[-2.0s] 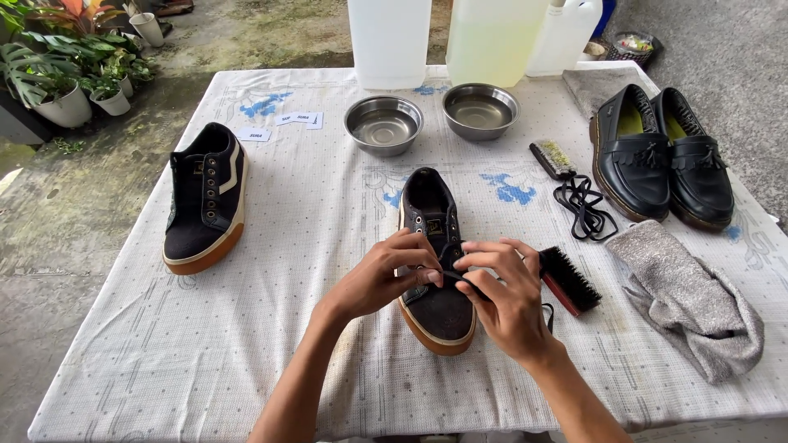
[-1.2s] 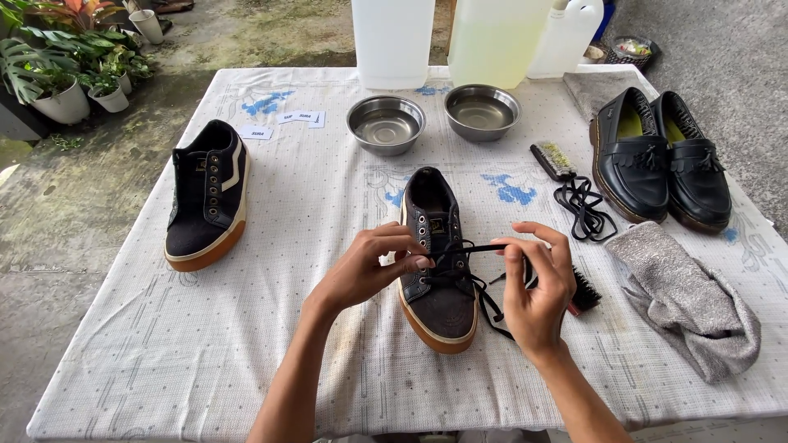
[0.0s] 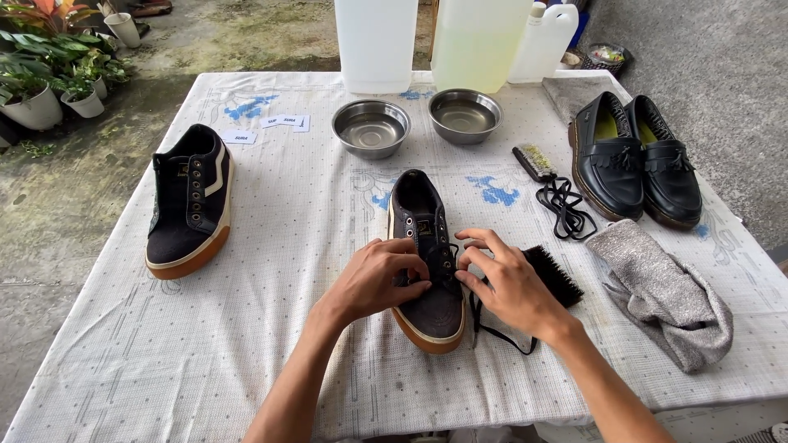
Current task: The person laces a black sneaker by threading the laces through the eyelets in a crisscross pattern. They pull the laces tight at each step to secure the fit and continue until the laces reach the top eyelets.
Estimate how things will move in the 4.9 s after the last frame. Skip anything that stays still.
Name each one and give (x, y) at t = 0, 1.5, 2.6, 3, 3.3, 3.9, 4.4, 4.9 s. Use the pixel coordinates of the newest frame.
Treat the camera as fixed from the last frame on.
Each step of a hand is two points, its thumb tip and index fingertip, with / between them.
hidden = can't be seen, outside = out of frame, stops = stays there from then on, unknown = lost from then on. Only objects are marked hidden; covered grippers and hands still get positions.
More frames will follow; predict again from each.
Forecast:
black shoelace: (478, 302) (471, 272) (465, 275) (461, 269) (458, 267) (458, 271) (444, 271) (452, 272)
left hand: (426, 287)/(423, 282) (446, 278)/(437, 279) (457, 277)/(442, 283) (443, 272)/(433, 279) (446, 271)/(426, 279) (452, 269)/(442, 274) (436, 257)/(429, 264) (459, 286)/(444, 277)
right hand: (453, 271)/(462, 277) (460, 260)/(469, 268) (440, 305)/(465, 290) (443, 287)/(445, 271) (448, 276)/(451, 272) (448, 282)/(452, 270) (446, 280)/(449, 279) (452, 278)/(455, 272)

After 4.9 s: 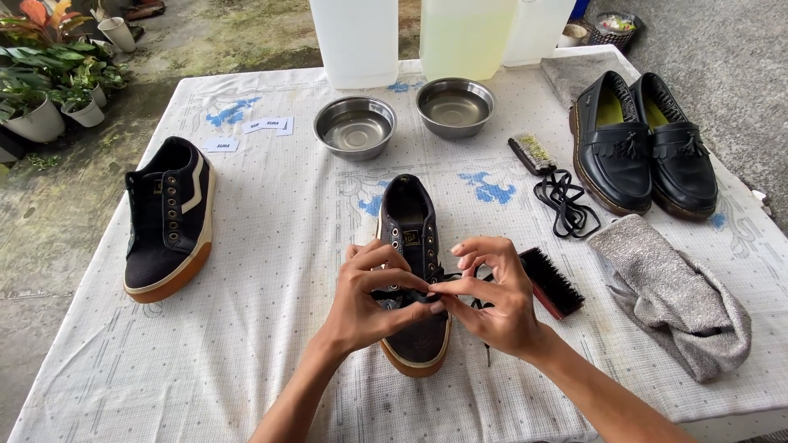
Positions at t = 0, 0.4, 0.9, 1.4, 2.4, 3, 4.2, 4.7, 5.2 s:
black shoelace: (432, 290) (416, 286) (436, 285) (419, 286) (406, 278) (441, 280) (443, 287) (420, 282) (437, 278)
left hand: (438, 306)/(423, 295) (411, 274)/(407, 282) (433, 310)/(412, 292) (419, 273)/(405, 285) (347, 239)/(370, 260) (436, 284)/(433, 278) (449, 315)/(437, 278) (411, 271)/(401, 271) (404, 281)/(388, 282)
right hand: (432, 297)/(435, 290) (420, 300)/(432, 291) (442, 288)/(453, 287) (426, 296)/(433, 292) (431, 299)/(438, 295) (443, 287)/(451, 288) (438, 287)/(442, 284) (425, 299)/(427, 290) (458, 270)/(463, 279)

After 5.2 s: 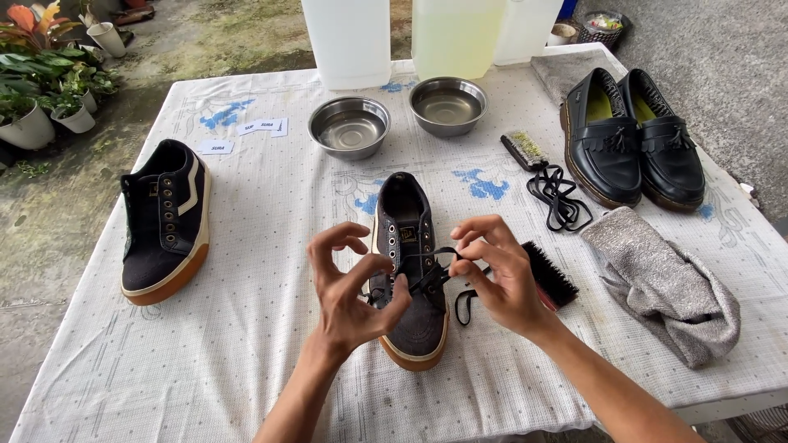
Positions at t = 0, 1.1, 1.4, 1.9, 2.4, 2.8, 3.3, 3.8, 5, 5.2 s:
black shoelace: (433, 273) (424, 252) (429, 253) (432, 254) (395, 259) (401, 251) (419, 300) (382, 309) (380, 307) (379, 304)
left hand: (401, 277)/(386, 279) (388, 247)/(382, 252) (394, 253)/(392, 256) (403, 256)/(400, 257) (336, 229)/(342, 232) (355, 234)/(358, 240) (371, 257)/(390, 273) (389, 296)/(378, 293) (382, 285)/(370, 288) (383, 277)/(371, 283)
right hand: (454, 266)/(460, 275) (457, 258)/(456, 273) (461, 256)/(460, 273) (470, 246)/(465, 259) (433, 290)/(435, 282) (444, 292)/(426, 254) (452, 337)/(440, 321) (417, 300)/(416, 291) (418, 294)/(420, 293) (417, 298)/(416, 283)

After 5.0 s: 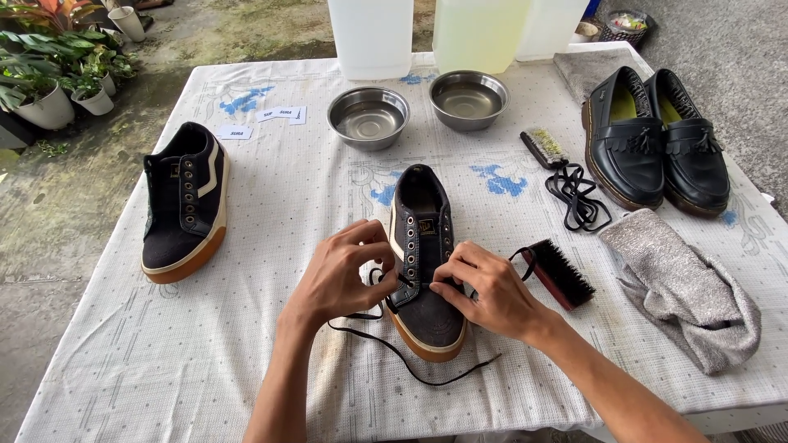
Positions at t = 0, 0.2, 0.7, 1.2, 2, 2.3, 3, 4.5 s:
black shoelace: (396, 295) (396, 292) (389, 292) (384, 311) (470, 253) (492, 242) (435, 276) (434, 278)
left hand: (400, 273)/(388, 276) (402, 265)/(390, 271) (407, 256)/(397, 258) (418, 283)/(409, 262) (440, 287)/(422, 278) (431, 284)/(414, 281) (430, 276)/(427, 276) (431, 284)/(424, 283)
right hand: (434, 285)/(436, 284) (433, 289)/(433, 274) (431, 284)/(435, 286) (442, 273)/(448, 273) (489, 235)/(489, 246) (545, 200)/(539, 211) (432, 286)/(437, 272) (437, 281)/(439, 271)

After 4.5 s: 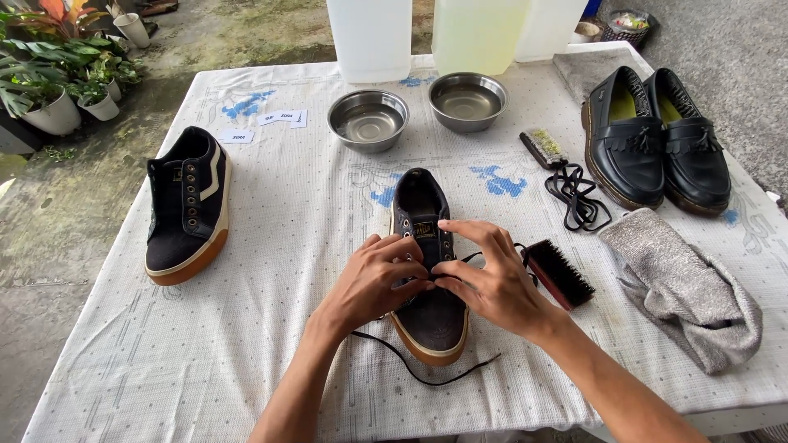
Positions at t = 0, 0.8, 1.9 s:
black shoelace: (433, 278) (497, 251) (456, 268)
left hand: (430, 284)/(423, 283) (430, 289)/(423, 284) (447, 298)/(433, 263)
right hand: (436, 280)/(438, 271) (552, 205)/(551, 206) (438, 278)/(439, 274)

